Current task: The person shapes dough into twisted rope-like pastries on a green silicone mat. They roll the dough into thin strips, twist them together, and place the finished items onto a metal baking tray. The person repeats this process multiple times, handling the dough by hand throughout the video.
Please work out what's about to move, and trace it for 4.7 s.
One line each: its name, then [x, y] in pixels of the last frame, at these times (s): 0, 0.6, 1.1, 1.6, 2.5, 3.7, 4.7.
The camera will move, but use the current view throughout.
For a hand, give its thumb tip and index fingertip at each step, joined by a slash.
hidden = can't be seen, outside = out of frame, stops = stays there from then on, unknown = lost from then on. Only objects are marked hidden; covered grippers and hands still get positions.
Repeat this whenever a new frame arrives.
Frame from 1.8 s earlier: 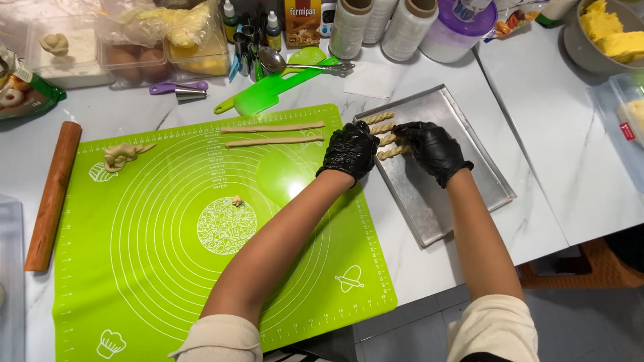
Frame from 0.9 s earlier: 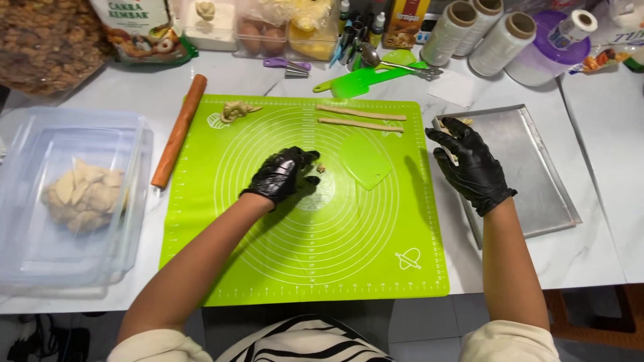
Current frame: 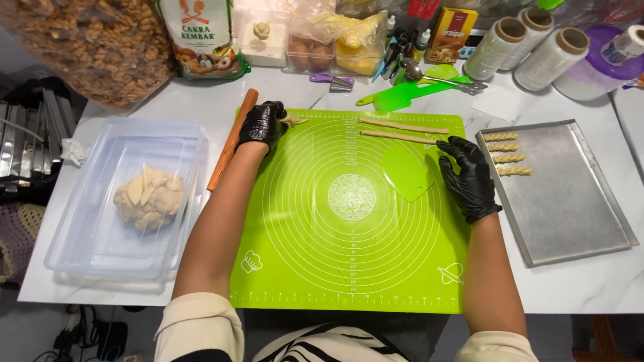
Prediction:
dough strip shaped into a twist: [399, 137] [403, 138] [411, 137] [442, 116] [344, 189] [339, 199] [338, 199]
left hand: [285, 127]/[284, 117] [361, 141]/[358, 131] [384, 127]/[378, 121] [468, 97]/[462, 93] [312, 181]/[308, 172] [292, 192]/[295, 183] [209, 157]/[199, 165]
right hand: [443, 158]/[439, 141] [411, 181]/[425, 151] [403, 184]/[416, 158] [460, 150]/[460, 135] [381, 202]/[382, 195] [383, 195]/[383, 188] [382, 194]/[380, 187]

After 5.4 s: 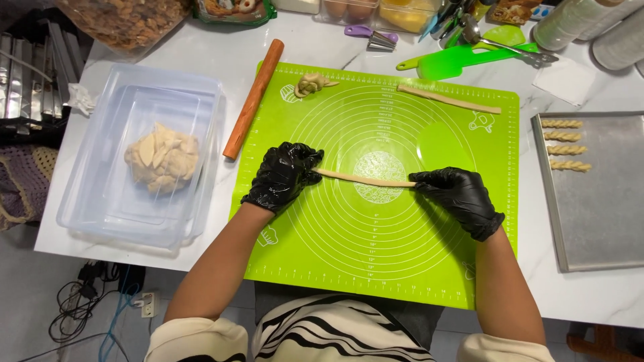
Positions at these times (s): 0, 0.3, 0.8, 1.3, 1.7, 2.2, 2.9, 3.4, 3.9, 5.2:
left hand: [323, 176]/[325, 158] [324, 172]/[324, 164] [316, 171]/[318, 164] [318, 181]/[328, 164] [316, 184]/[326, 167] [326, 176]/[329, 162] [320, 171]/[316, 167] [315, 174]/[312, 166] [309, 171]/[291, 150] [298, 173]/[296, 164]
right hand: [412, 186]/[413, 175] [414, 181]/[413, 174] [422, 183]/[420, 171] [420, 183]/[418, 172] [426, 183]/[425, 172] [417, 184]/[416, 149] [370, 219]/[368, 175] [369, 219]/[367, 175] [369, 218]/[367, 174] [414, 186]/[415, 180]

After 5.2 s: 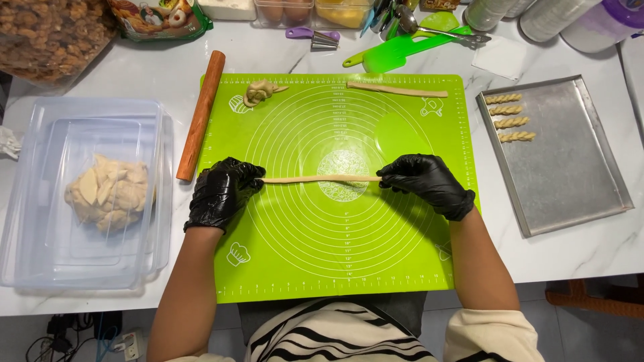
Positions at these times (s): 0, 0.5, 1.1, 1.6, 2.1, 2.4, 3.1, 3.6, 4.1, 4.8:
dough strip shaped into a twist: [322, 178] [324, 181] [323, 182] [326, 182] [337, 188] [345, 189] [342, 177] [328, 189] [332, 189] [334, 189]
left hand: [262, 185]/[259, 176] [258, 184]/[252, 175] [294, 227]/[269, 190] [296, 179]/[286, 145] [332, 138]/[332, 103] [339, 131]/[345, 98] [314, 134]/[308, 123] [306, 141]/[322, 140] [321, 140]/[319, 132] [275, 207]/[286, 188]
right hand: [376, 180]/[376, 174] [389, 182]/[395, 172] [354, 196]/[367, 145] [346, 243]/[361, 187] [325, 287]/[339, 232] [358, 247]/[368, 217] [365, 230]/[380, 202] [363, 255]/[347, 234] [354, 239]/[356, 222] [377, 190]/[388, 171]

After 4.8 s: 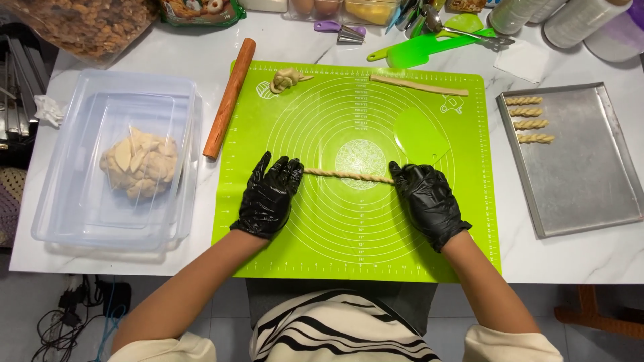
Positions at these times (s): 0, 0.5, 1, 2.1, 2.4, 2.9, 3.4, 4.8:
dough strip shaped into a twist: [348, 175] [346, 175] [351, 175] [348, 176] [350, 178] [361, 153] hidden [358, 157]
left hand: [289, 189]/[301, 171] [300, 176]/[307, 146] [297, 162]/[305, 151] [306, 152]/[307, 148] [302, 161]/[305, 148] [351, 142]/[351, 140] [358, 163]/[360, 152] [359, 149]/[362, 141]
right hand: [390, 178]/[401, 161] [383, 214]/[385, 191] [385, 193]/[392, 168] [389, 207]/[392, 200] [403, 198]/[402, 192] [390, 149]/[384, 142] [361, 165]/[363, 152] [360, 166]/[362, 165]

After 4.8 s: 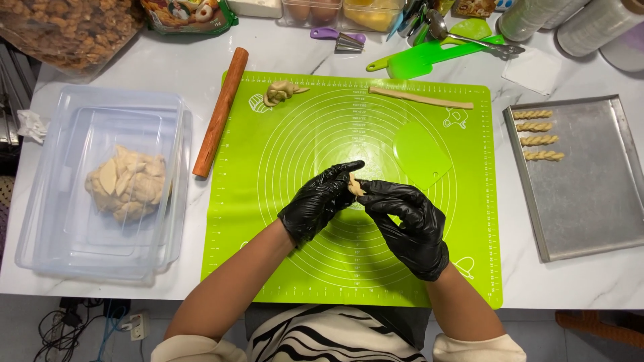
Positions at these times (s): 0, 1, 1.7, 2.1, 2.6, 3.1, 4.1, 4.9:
green plastic dough scraper: [423, 156] [423, 156] [423, 156] [423, 156] [421, 150] [424, 156] [373, 175] [374, 174]
left hand: [357, 175]/[361, 165] [354, 186]/[358, 168] [337, 180]/[344, 168] [349, 180]/[357, 166] [346, 192]/[369, 183] [343, 193]/[369, 182] [342, 183]/[344, 158] [325, 189]/[334, 167]
right hand: [357, 198]/[359, 199] [381, 176]/[391, 170] [359, 177]/[369, 166] [372, 184]/[371, 171] [395, 172]/[437, 135] [399, 177]/[443, 150] [368, 185]/[374, 158] [371, 189]/[376, 158]

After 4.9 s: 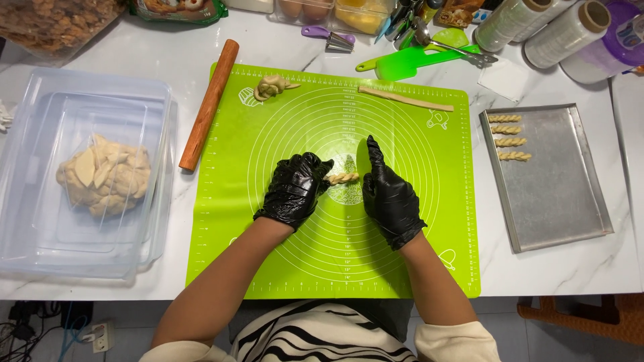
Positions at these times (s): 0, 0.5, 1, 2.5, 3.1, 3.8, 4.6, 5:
dough strip shaped into a twist: [342, 178] [340, 179] [341, 179] [377, 193] [539, 200] [531, 170] [541, 177] [541, 177]
green plastic dough scraper: [365, 171] [369, 171] [420, 153] [425, 160] stops
left hand: [316, 186]/[325, 165] [333, 193]/[321, 162] [324, 182]/[319, 166] [364, 196]/[358, 186] [526, 200]/[517, 191] [511, 173]/[504, 163] [399, 173]/[397, 160] [323, 128]/[339, 108]
right hand: [363, 186]/[369, 155] [371, 176]/[377, 149] [425, 151]/[444, 124] [383, 191]/[388, 187] [542, 204]/[549, 197] [540, 168]/[541, 165] [575, 172]/[581, 155] [482, 187]/[483, 164]

